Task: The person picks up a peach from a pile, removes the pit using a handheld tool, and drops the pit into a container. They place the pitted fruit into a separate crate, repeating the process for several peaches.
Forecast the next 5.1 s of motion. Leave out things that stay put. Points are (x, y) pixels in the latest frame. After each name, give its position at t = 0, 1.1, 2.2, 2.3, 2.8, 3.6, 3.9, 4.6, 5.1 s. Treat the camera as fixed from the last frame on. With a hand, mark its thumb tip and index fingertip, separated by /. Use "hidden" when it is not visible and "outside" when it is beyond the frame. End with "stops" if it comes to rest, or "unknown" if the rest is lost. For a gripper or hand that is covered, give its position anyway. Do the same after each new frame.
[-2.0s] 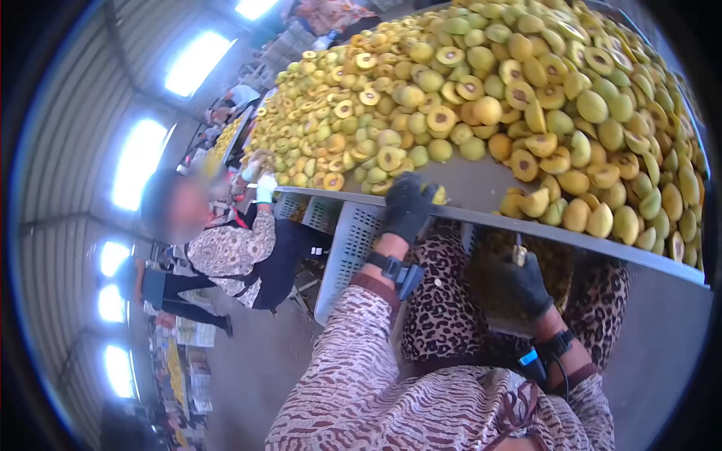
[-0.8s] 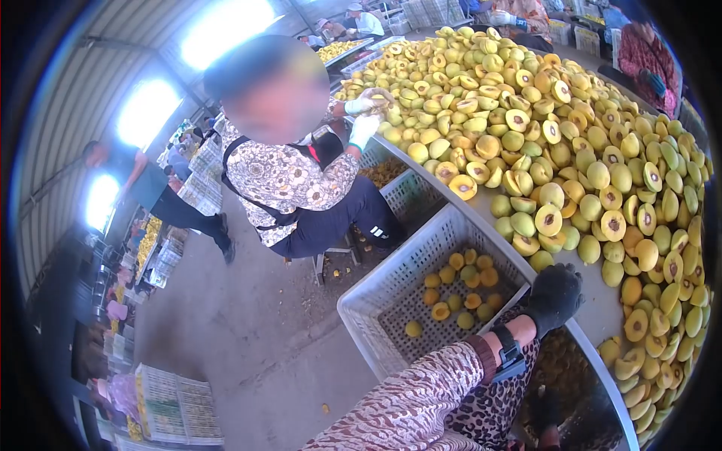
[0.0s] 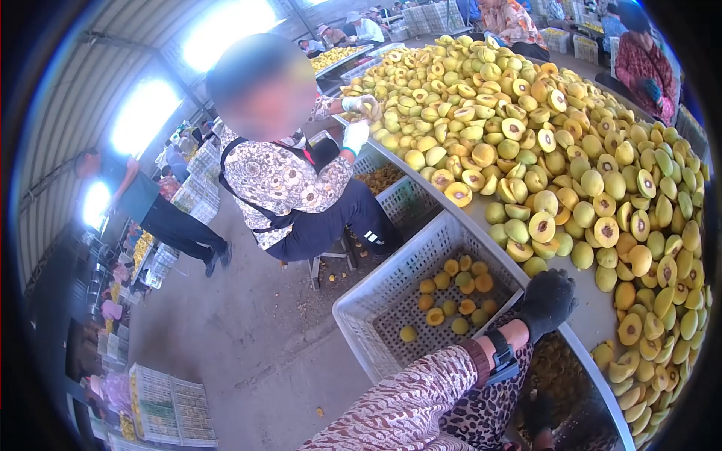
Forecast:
handheld pitting tool: hidden hidden (535, 395) (537, 394) (555, 398) (563, 398) (557, 395) (560, 410) outside
yellow peach half: hidden hidden (569, 300) (570, 302) (573, 307) (600, 328) (601, 327) (608, 305) (545, 337)
left hand: (571, 301)/(565, 291) (572, 300)/(564, 290) (573, 307)/(561, 288) (570, 305)/(560, 289) (581, 312)/(570, 291) (588, 341)/(606, 314) (592, 336)/(603, 317) (606, 295)/(613, 291) (528, 317)/(556, 324)
right hand: (523, 399)/(529, 399) (521, 401)/(526, 403) (523, 402)/(529, 400) (527, 401)/(533, 399) (548, 403)/(550, 400) (556, 399)/(553, 401) (544, 400)/(543, 401) (548, 412)/(549, 412) outside

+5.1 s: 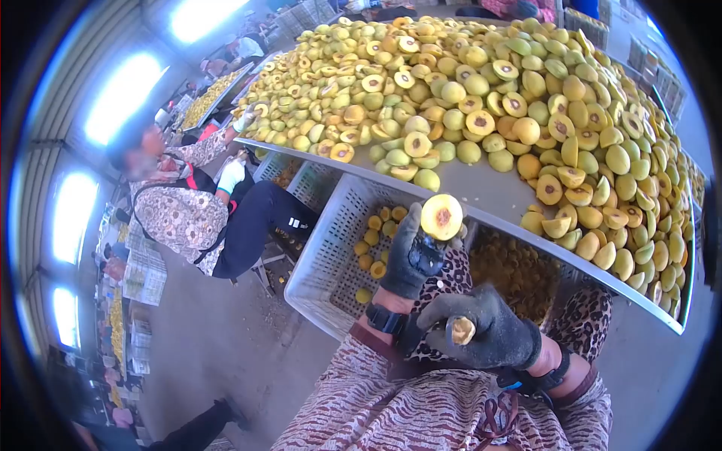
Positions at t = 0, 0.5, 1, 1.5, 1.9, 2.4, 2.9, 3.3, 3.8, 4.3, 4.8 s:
handheld pitting tool: (460, 330) hidden hidden hidden (475, 265) (522, 275) (519, 282) (510, 303) (524, 291) (535, 273) (578, 265)
yellow peach half: (441, 216) (404, 239) (400, 243) (410, 240) (439, 251) (483, 262) (516, 276) (520, 294) hidden hidden hidden
yellow peach half: (534, 222) (534, 222) (534, 222) (534, 222) (534, 222) (534, 222) (534, 222) (534, 222) (534, 222) (535, 221) (541, 259)
left hand: (411, 205)/(448, 203) (371, 232)/(408, 219) (368, 239)/(408, 229) (383, 243)/(403, 222) (419, 263)/(433, 225) (460, 242)/(488, 238) (504, 259)/(526, 256) (512, 260)/(526, 277) (393, 213)/(398, 212) (544, 231)/(531, 205) (546, 268)/(551, 236)
right hand: (433, 344)/(429, 332) outside/(289, 440) outside/(272, 441) outside/(302, 441) (448, 283)/(453, 286) (503, 282)/(508, 276) (504, 294)/(503, 291) (490, 311)/(489, 303) (514, 302)/(517, 302) (522, 288)/(522, 292) (568, 270)/(553, 274)

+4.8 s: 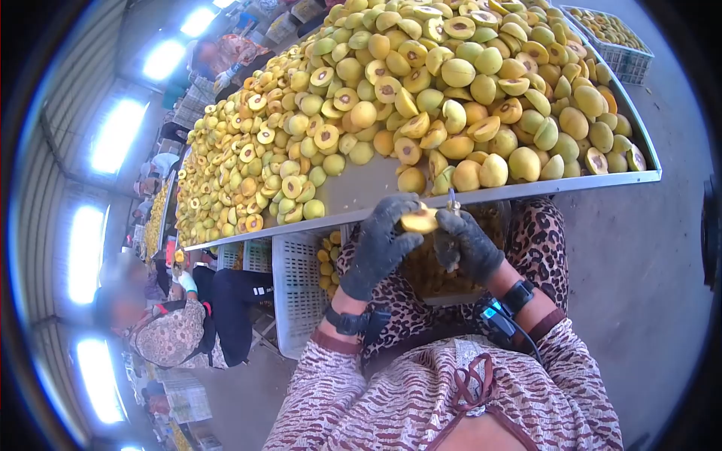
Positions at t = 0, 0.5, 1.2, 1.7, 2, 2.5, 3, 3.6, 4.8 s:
handheld pitting tool: (452, 205) (440, 226) (418, 241) (426, 237) (432, 233) (428, 250) (407, 273) (428, 228) (417, 242)
yellow peach half: (419, 221) (397, 241) (404, 231) (420, 219) (432, 216) (433, 230) (398, 257) hidden hidden
yellow peach half: (412, 180) (412, 180) (412, 180) (412, 180) (412, 180) (412, 180) (412, 180) (412, 180) (412, 230)
left hand: (417, 229)/(407, 198) (375, 242)/(392, 229) (405, 232)/(398, 210) (393, 198)/(414, 202) (412, 194)/(428, 200) (423, 195)/(436, 212) (365, 227)/(390, 241) (399, 187)/(394, 172) (398, 220)/(410, 211)
right hand: (440, 218)/(431, 229) (418, 249)/(416, 244) (404, 258)/(403, 256) (405, 247)/(403, 241) (410, 238)/(408, 233) (411, 266)/(401, 247) (401, 288)/(394, 278) (411, 247)/(411, 253) (408, 252)/(406, 254)

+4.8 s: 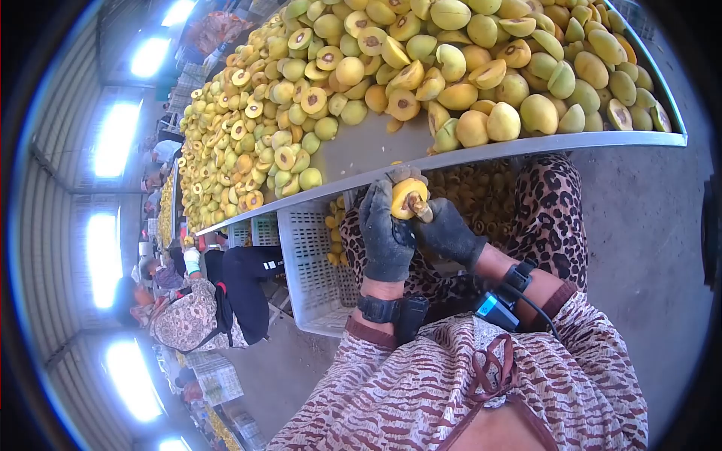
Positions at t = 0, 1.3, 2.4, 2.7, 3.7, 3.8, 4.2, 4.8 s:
handheld pitting tool: (421, 209) (426, 239) (419, 202) (425, 204) (418, 209) (418, 211) (420, 209) (420, 218)
yellow peach half: (408, 198) (434, 224) hidden hidden hidden hidden hidden hidden
yellow-green peach half: (326, 129) (326, 129) (344, 136) (341, 139) (398, 195) (400, 195) (404, 192) (408, 199)
left hand: (392, 187)/(408, 175) (431, 198)/(438, 211) (351, 150)/(330, 128) (343, 137)/(344, 126) (383, 193)/(396, 175) (376, 192)/(396, 174) (389, 191)/(402, 172) (391, 183)/(409, 184)
right hand: (411, 220)/(410, 223) (414, 265)/(404, 251) (408, 231)/(406, 231) (409, 232)/(407, 231) (407, 232)/(407, 231) (408, 228)/(406, 223) (407, 221)/(406, 218) (401, 224)/(396, 220)

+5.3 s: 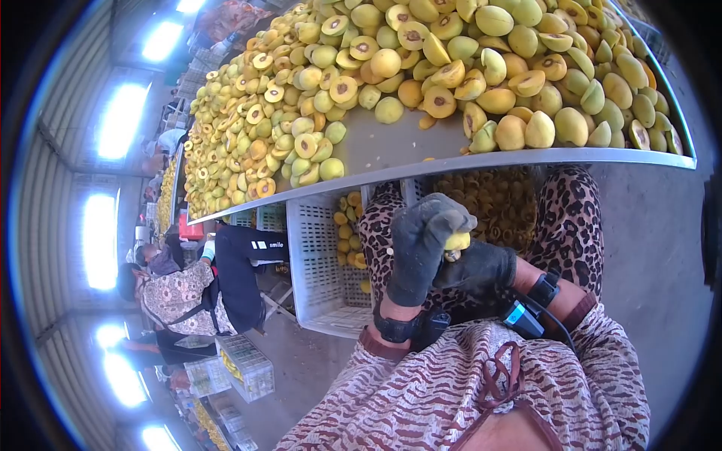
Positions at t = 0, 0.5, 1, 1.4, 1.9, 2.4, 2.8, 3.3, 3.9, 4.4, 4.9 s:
handheld pitting tool: (452, 255) (468, 206) (468, 187) (457, 207) (458, 201) (463, 201) (454, 213) (455, 232) (443, 242) (433, 250) (463, 231)
yellow-green peach half: (456, 240) (320, 231) hidden hidden hidden hidden hidden hidden hidden hidden hidden
yellow-green peach half: (388, 110) (388, 110) (393, 116) (406, 155) (452, 182) (460, 187) (447, 204) (434, 228) (429, 240) (423, 236) (346, 231)
left hand: (460, 214)/(464, 226) (297, 211)/(315, 208) (398, 131)/(396, 105) (395, 151)/(404, 138) (445, 177)/(451, 163) (460, 182)/(458, 170) (414, 185)/(439, 179) (405, 222)/(429, 202) (404, 205)/(429, 221) (391, 222)/(425, 216) (315, 208)/(352, 209)
right hand: (438, 287)/(426, 270) (445, 247)/(438, 249) (452, 213)/(446, 215) (443, 226)/(444, 227) (447, 213)/(443, 211) (448, 209)/(447, 213) (448, 220)/(446, 219) (451, 242)/(454, 243) (452, 254)/(453, 253) (419, 272)/(415, 262) (438, 276)/(434, 275)

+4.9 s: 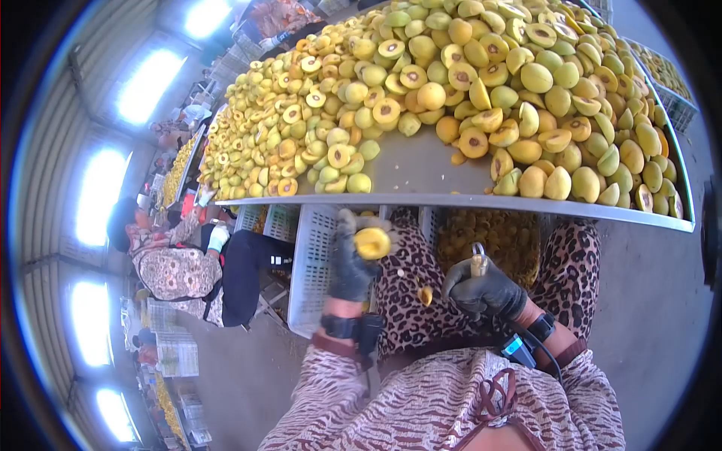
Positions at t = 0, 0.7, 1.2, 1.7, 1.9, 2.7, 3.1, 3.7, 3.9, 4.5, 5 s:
handheld pitting tool: (478, 262) (488, 241) (479, 226) (493, 223) (489, 230) (466, 266) (483, 260) outside outside (458, 8) (446, 48)
yellow peach half: (386, 112) (395, 113) (470, 197) (491, 200) (491, 207) (456, 238) hidden hidden hidden hidden hidden
bunch of peach halves: hidden (459, 37) (459, 37) (459, 37) (459, 37) (459, 37) (459, 37) (459, 37) (464, 35) (465, 50) (462, 115)
left hand: (348, 214)/(381, 223) (397, 119)/(385, 106) (458, 197)/(461, 180) (480, 186)/(492, 184) (469, 183)/(491, 192) (427, 198)/(455, 222) (309, 179)/(308, 169) (367, 25)/(364, 20) (410, 15)/(407, 8) (412, 32)/(412, 28) (411, 85)/(402, 72)
right hand: (449, 299)/(445, 297) (469, 260)/(466, 259) (461, 229)/(462, 232) (482, 214)/(476, 224) (480, 219)/(472, 235) (450, 296)/(446, 266) (484, 274)/(480, 267) outside (458, 1)/(468, 1) (448, 20)/(472, 21) (439, 61)/(451, 55)

